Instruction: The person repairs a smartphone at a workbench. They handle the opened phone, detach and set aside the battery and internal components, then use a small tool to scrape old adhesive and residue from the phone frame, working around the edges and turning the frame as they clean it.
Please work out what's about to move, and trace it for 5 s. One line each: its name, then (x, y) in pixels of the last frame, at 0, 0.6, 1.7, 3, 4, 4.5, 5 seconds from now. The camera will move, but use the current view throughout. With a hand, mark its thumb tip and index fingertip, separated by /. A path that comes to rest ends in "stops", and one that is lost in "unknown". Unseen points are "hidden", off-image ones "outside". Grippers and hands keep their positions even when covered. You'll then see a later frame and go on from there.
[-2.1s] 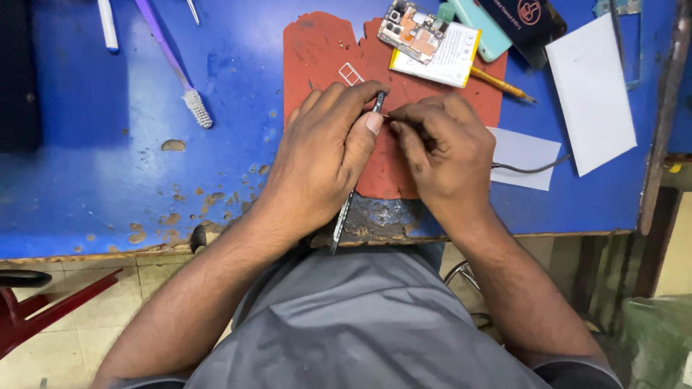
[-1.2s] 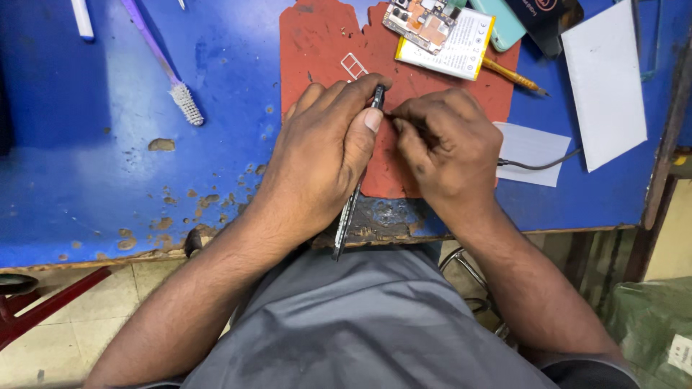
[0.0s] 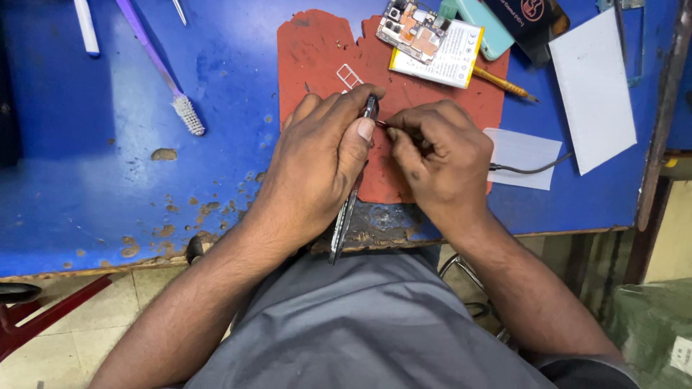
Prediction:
black smartphone frame: (353, 188) (354, 188) (347, 195) (289, 26) stops
small thin metal scraping tool: (385, 125) (384, 143) (395, 159) (357, 103) (330, 46) (329, 55) (321, 80)
left hand: (369, 124)/(375, 89) (371, 123)/(373, 84) (340, 144)/(344, 100) (279, 27)/outside (273, 55)/outside (277, 54)/outside (277, 45)/outside
right hand: (395, 135)/(398, 126) (392, 151)/(395, 142) (391, 159)/(395, 149) (372, 102)/(369, 91) (332, 53)/(337, 37) (331, 59)/(333, 45) (328, 84)/(329, 73)

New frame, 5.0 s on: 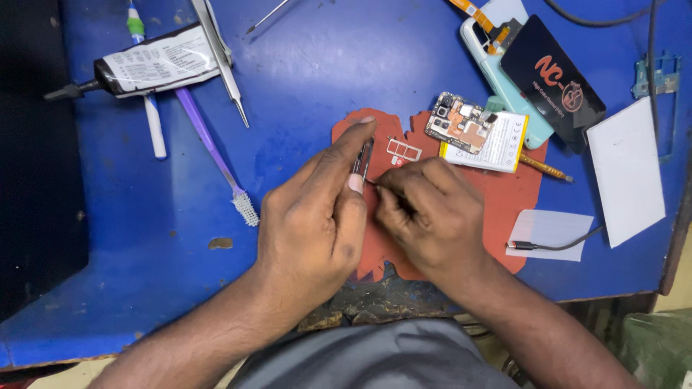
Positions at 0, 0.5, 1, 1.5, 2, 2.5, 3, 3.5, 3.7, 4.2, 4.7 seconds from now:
black smartphone frame: (363, 164) (362, 190) (358, 222) (361, 226) (346, 275) (345, 270) (343, 270) (345, 270) (344, 270) (351, 257) (352, 249)
small thin metal scraping tool: (377, 185) (375, 198) (374, 208) (388, 171) (376, 202) (374, 214) (375, 205) (376, 197) (373, 203) (373, 202) (373, 217)
left hand: (350, 178)/(364, 121) (350, 175)/(361, 127) (343, 176)/(358, 126) (355, 177)/(365, 126) (355, 173)/(364, 128) (352, 174)/(364, 129) (352, 172)/(364, 131) stops
right hand: (383, 186)/(386, 181) (381, 200)/(385, 195) (382, 212)/(386, 206) (394, 177)/(399, 170) (381, 201)/(385, 191) (379, 216)/(384, 207) (381, 210)/(388, 204) (382, 201)/(388, 193) (382, 207)/(386, 201) (383, 206)/(386, 201) (381, 216)/(386, 215)

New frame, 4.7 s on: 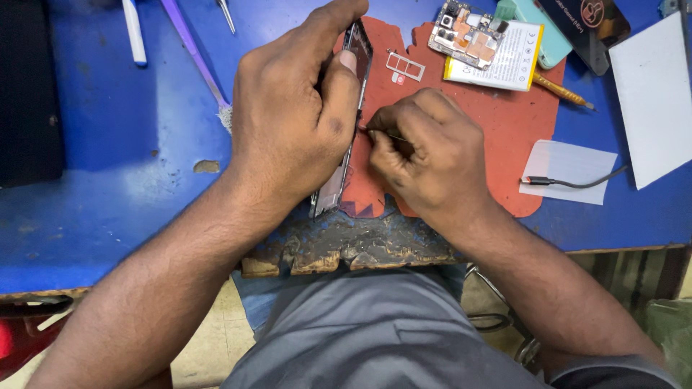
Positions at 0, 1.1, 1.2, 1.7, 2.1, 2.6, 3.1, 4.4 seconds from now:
black smartphone frame: (345, 151) (353, 125) (354, 124) (353, 124) (338, 168) (334, 180) (330, 191) (328, 193)
small thin metal scraping tool: (370, 130) (367, 138) (367, 127) (363, 144) (358, 159) (358, 162) (356, 172) (353, 188)
right hand: (379, 130)/(384, 125) (371, 143)/(375, 128) (375, 137)/(378, 122) (372, 153)/(374, 137) (369, 162)/(372, 150) (369, 170)/(372, 162) (364, 177)/(367, 169) (362, 194)/(363, 185)

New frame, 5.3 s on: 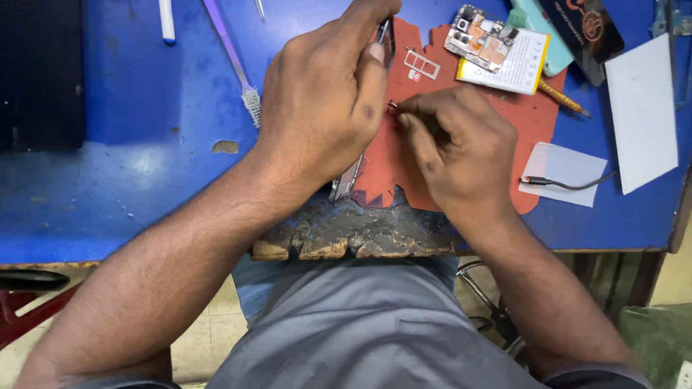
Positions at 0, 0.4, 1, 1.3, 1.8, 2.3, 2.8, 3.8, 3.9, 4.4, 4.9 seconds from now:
small thin metal scraping tool: (397, 107) (400, 79) (396, 83) (397, 77) (396, 85) (397, 80) (393, 90) (377, 146) (374, 150) (363, 177) (358, 198)
left hand: (371, 48)/(390, 4) (371, 48)/(385, 7) (370, 47)/(388, 6) (371, 50)/outside (370, 49)/(387, 5) (373, 48)/(389, 5) (370, 48)/(387, 5) (371, 48)/outside (369, 49)/outside (374, 49)/(389, 7) (391, 48)/outside
right hand: (408, 114)/(412, 107) (409, 84)/(415, 78) (404, 88)/(409, 83) (404, 82)/(411, 80) (403, 90)/(410, 83) (402, 86)/(411, 84) (401, 93)/(408, 86) (384, 150)/(390, 138) (382, 156)/(387, 144) (370, 184)/(375, 174) (367, 207)/(366, 195)

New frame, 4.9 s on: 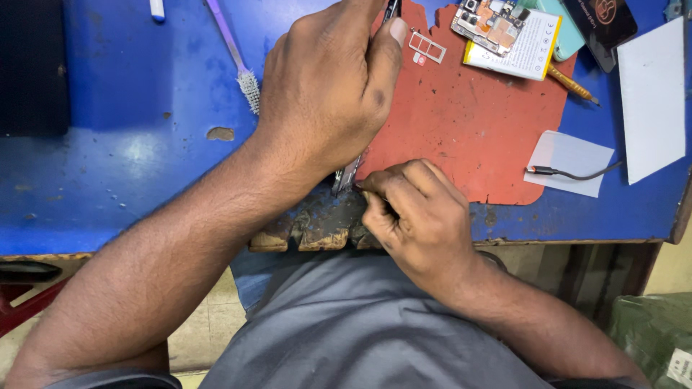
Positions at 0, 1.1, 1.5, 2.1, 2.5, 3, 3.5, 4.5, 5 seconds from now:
black smartphone frame: (349, 170) (375, 117) (409, 184) (413, 164) (409, 157) (415, 120) (403, 123) (391, 137) (397, 167)
small thin metal scraping tool: (360, 187) (400, 208) (436, 182) (468, 165) (464, 166) (433, 147) (415, 158) (414, 156) (415, 149)
left hand: (397, 27)/outside (329, 55)/outside (415, 232)/(402, 76) (444, 230)/(412, 74) (422, 222)/(409, 46) (434, 206)/(415, 61) (425, 221)/(387, 73) (421, 231)/(371, 84) (426, 250)/(386, 117)
right hand: (370, 196)/(369, 184) (413, 207)/(407, 209) (453, 178)/(442, 183) (479, 173)/(475, 165) (470, 181)/(472, 162) (446, 157)/(446, 143) (425, 161)/(427, 150) stops

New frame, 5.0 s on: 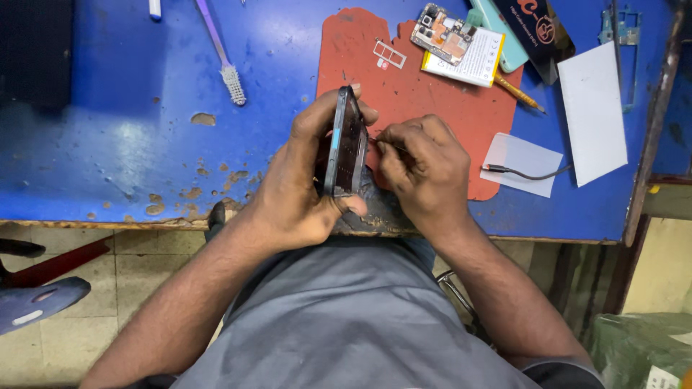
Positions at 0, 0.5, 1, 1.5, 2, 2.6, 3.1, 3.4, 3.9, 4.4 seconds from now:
black smartphone frame: (347, 144) (349, 148) (348, 150) (349, 154) (359, 118) (379, 121) (364, 120) stops
small thin metal scraping tool: (375, 140) (372, 150) (374, 144) (372, 152) (385, 115) (382, 118) (379, 120) stops
left hand: (373, 219)/(339, 100) (373, 220)/(340, 106) (374, 220)/(339, 106) (376, 220)/(342, 110) (389, 181)/(363, 69) (367, 159)/(372, 73) (386, 179)/(360, 70) stops
right hand: (385, 147)/(388, 138) (383, 152)/(387, 142) (384, 150)/(387, 140) (382, 157)/(387, 149) (393, 125)/(398, 114) (387, 131)/(394, 117) stops

